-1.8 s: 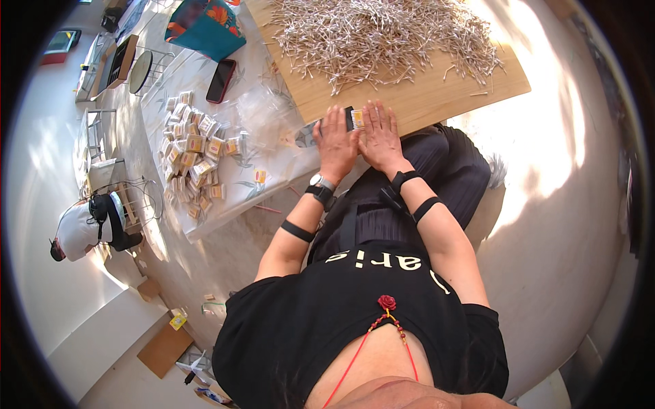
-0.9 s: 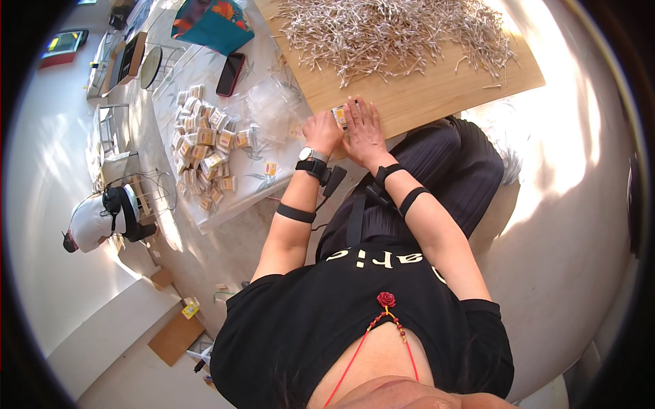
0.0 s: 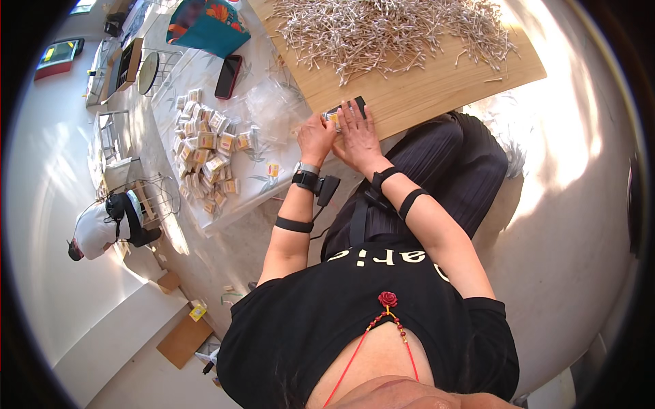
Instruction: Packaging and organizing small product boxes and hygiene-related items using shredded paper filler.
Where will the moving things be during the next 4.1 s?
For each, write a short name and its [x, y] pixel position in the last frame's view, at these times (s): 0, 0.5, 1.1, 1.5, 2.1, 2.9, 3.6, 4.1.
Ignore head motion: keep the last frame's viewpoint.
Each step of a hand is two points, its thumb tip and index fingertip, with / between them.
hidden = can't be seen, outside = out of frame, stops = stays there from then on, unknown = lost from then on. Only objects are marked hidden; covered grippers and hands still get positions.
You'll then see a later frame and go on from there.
clear plastic bag with yellow label: [332, 120] [330, 118] [324, 122] [321, 125] [308, 129] [302, 131] [309, 128] [308, 128]
left hand: [328, 121]/[324, 125] [330, 121]/[325, 125] [327, 121]/[325, 124] [314, 125]/[295, 121] [304, 126]/[323, 111] stops

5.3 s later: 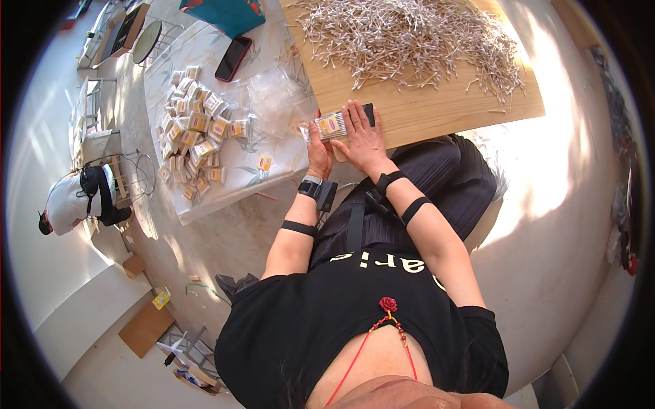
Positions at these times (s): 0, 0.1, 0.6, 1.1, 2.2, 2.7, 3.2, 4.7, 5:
clear plastic bag with yellow label: [323, 127] [323, 127] [337, 122] stops
left hand: [310, 122]/[321, 109] [308, 123]/[319, 109] [334, 116]/[327, 103] [368, 92]/[368, 88] [368, 101]/[373, 94] [371, 100]/[372, 97] [374, 106]/[374, 102] [361, 107]/[360, 99] [358, 104]/[355, 101]

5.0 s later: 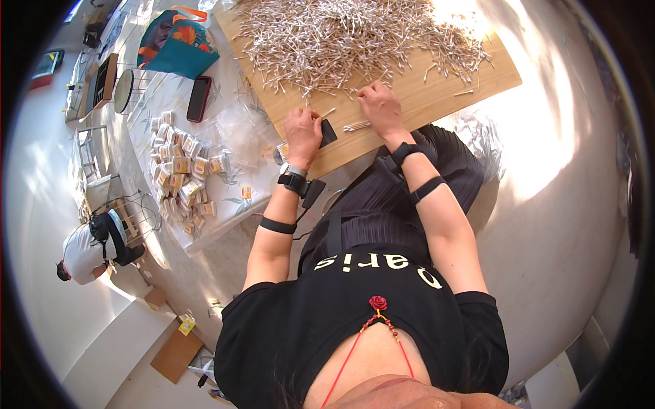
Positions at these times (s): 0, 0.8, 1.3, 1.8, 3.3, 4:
left hand: [319, 119]/[315, 117] [347, 121]/[343, 120] [360, 99]/[357, 92] [362, 103]/[359, 101] [354, 112]/[353, 111] [361, 88]/[356, 84]
right hand: [359, 99]/[361, 95] [384, 106]/[387, 104] [387, 84]/[385, 81] [391, 87]/[391, 84] [367, 94]/[368, 92] [383, 88]/[378, 84]

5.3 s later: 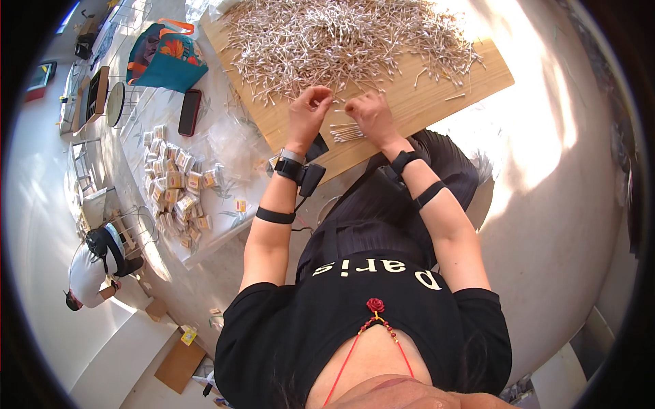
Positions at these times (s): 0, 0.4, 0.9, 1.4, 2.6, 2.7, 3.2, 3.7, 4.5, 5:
small row of cotton swabs: [346, 132] [345, 131] [348, 129] [351, 130] [353, 132] [354, 132] [358, 130] stops
left hand: [326, 94]/[325, 90] [333, 110]/[332, 105] [341, 114]/[342, 110] [341, 125]/[343, 123] [319, 106]/[318, 103] [320, 105]/[319, 102] [344, 107]/[345, 102] [348, 116]/[350, 108] [353, 115]/[351, 114] [336, 117]/[335, 114]
right hand: [350, 108]/[350, 106] [347, 118]/[347, 112] [362, 115]/[362, 110] [353, 110]/[354, 108] [369, 120]/[370, 115] stops

